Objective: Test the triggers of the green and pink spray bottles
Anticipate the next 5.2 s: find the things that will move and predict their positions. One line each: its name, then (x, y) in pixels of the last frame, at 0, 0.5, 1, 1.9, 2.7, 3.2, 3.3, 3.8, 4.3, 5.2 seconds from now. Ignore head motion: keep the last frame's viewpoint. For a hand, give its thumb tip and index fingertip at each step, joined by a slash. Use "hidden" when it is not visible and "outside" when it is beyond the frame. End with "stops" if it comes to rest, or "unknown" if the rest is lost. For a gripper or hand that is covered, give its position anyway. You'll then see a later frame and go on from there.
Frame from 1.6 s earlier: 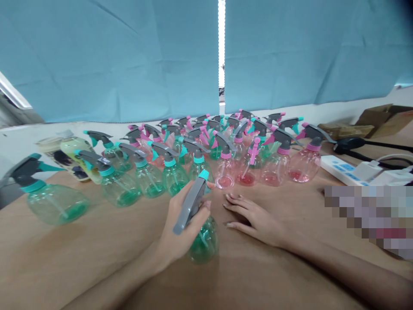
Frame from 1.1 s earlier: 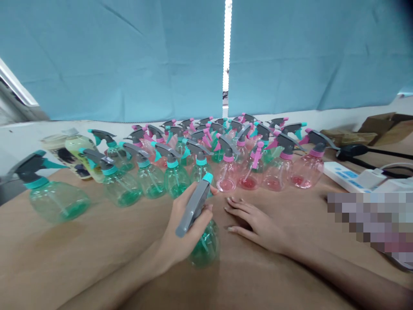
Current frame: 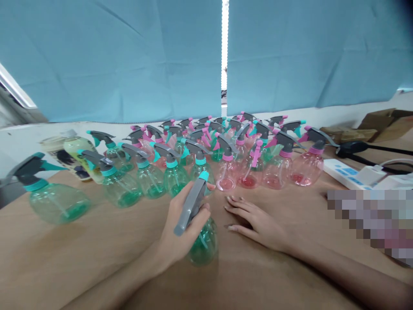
green spray bottle with grey trigger head: (200, 228) (200, 228) (200, 228) (66, 237) (85, 203) (87, 197) (85, 197) stops
green spray bottle with grey trigger head: (119, 183) (119, 183) (119, 183) (119, 183) (119, 188) (117, 196) (118, 203) (112, 239) (127, 285) (197, 219)
left hand: (208, 204)/(214, 190) (209, 203)/(213, 191) (209, 200)/(213, 187) (60, 208)/(64, 206) (76, 182)/(84, 182) (78, 176)/(85, 177) (78, 177)/(84, 177) (42, 224)/(53, 207) unknown

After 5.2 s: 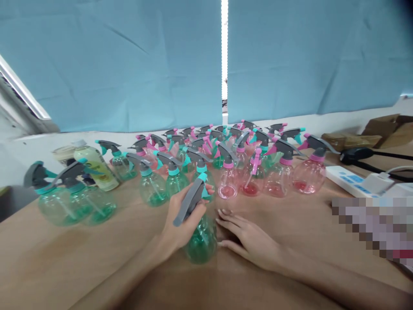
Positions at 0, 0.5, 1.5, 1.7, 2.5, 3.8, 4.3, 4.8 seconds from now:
left hand: (205, 200)/(211, 191) (203, 206)/(209, 204) (211, 199)/(213, 186) (209, 199)/(213, 186) (209, 201)/(213, 197) (210, 209)/(217, 192) (207, 208)/(207, 191) unknown

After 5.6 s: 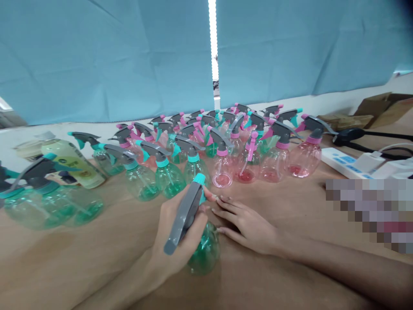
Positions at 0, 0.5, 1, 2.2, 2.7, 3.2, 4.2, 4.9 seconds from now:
left hand: (205, 209)/(211, 202) (205, 211)/(212, 203) (207, 206)/(213, 183) (205, 212)/(211, 195) (202, 211)/(208, 203) unknown

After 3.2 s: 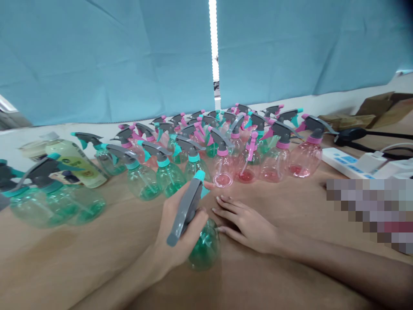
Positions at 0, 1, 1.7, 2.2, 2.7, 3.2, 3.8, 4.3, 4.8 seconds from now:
green spray bottle with grey trigger head: (200, 233) (201, 231) (200, 232) (200, 231) (201, 232) (204, 235) (201, 235) (154, 256) (94, 224)
right hand: (219, 232)/(213, 210) (220, 231)/(213, 210) (220, 231)/(213, 210) (220, 231)/(213, 210) (220, 230)/(213, 210) (220, 231)/(212, 210) (220, 231)/(212, 213) (214, 227)/(211, 218) (138, 208)/(140, 192)

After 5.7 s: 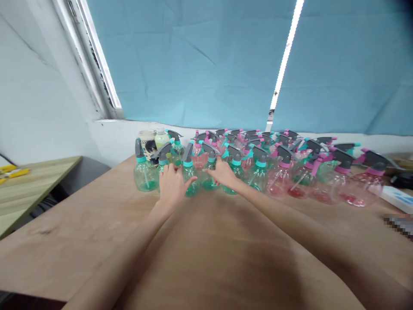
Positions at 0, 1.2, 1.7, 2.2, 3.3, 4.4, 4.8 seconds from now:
green spray bottle with grey trigger head: (209, 172) (230, 207) (251, 214) (279, 207) (283, 205) stops
left hand: (194, 175)/(184, 170) (240, 192)/(226, 168) (266, 193)/(265, 175) (292, 188)/(298, 176) (294, 185)/(301, 184) (301, 186)/(303, 175) (304, 186)/(303, 173)
right hand: (203, 169)/(214, 159) (220, 212)/(226, 194) (244, 224)/(252, 207) (296, 222)/(286, 207) (295, 215)/(281, 201) (295, 215)/(281, 201) unknown

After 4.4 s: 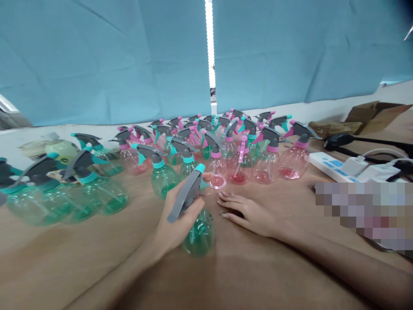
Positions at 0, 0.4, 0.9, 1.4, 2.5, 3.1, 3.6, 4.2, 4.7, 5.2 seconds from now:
left hand: (204, 197)/(212, 179) (206, 198)/(212, 176) (205, 196)/(211, 180) (204, 197)/(211, 180) (201, 198)/(206, 197) (202, 199)/(205, 199) unknown

